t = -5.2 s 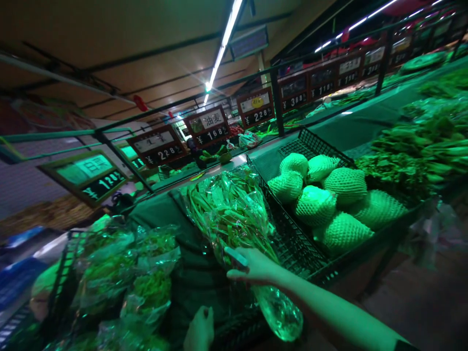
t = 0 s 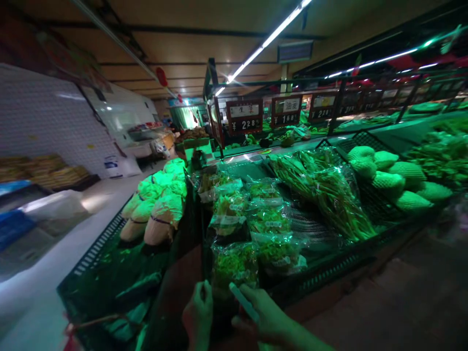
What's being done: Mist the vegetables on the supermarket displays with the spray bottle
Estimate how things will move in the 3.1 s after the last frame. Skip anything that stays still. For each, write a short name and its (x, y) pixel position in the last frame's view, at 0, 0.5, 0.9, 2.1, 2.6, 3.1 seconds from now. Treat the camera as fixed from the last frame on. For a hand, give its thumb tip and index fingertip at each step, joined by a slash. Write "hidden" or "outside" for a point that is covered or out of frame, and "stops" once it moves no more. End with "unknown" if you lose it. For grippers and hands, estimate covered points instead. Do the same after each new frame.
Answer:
clear plastic spray bottle: (260, 330) (319, 319) (245, 323) (279, 240) (222, 248) hidden
left hand: (204, 286)/(206, 290) (210, 286)/(210, 290) stops
right hand: (235, 326)/(235, 309) (296, 260)/(298, 257) (215, 283)/(220, 273) (268, 195)/(272, 198) (194, 210)/(203, 210) unknown

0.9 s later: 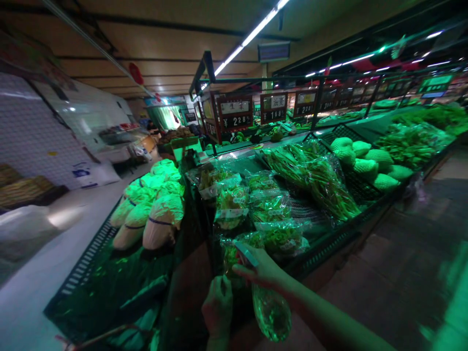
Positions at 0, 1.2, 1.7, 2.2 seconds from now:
clear plastic spray bottle: (268, 300) (286, 224) (233, 239) hidden
right hand: (234, 270)/(236, 261) (272, 184)/(274, 187) (200, 205)/(209, 205) unknown

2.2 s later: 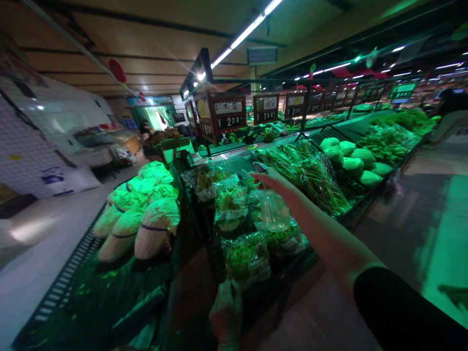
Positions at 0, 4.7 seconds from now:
left hand: (231, 284)/(231, 290) outside/(31, 298)

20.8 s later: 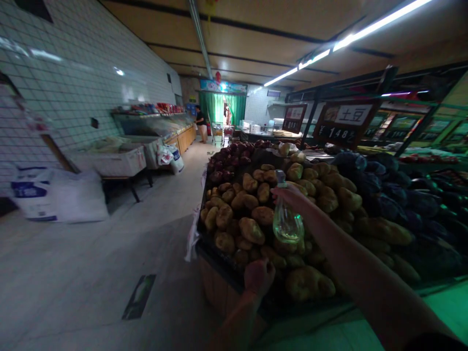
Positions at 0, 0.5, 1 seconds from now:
clear plastic spray bottle: (287, 214) (214, 264) (309, 340)
right hand: (272, 189)/(276, 193) (190, 235)/(198, 233) (295, 282)/(296, 279)

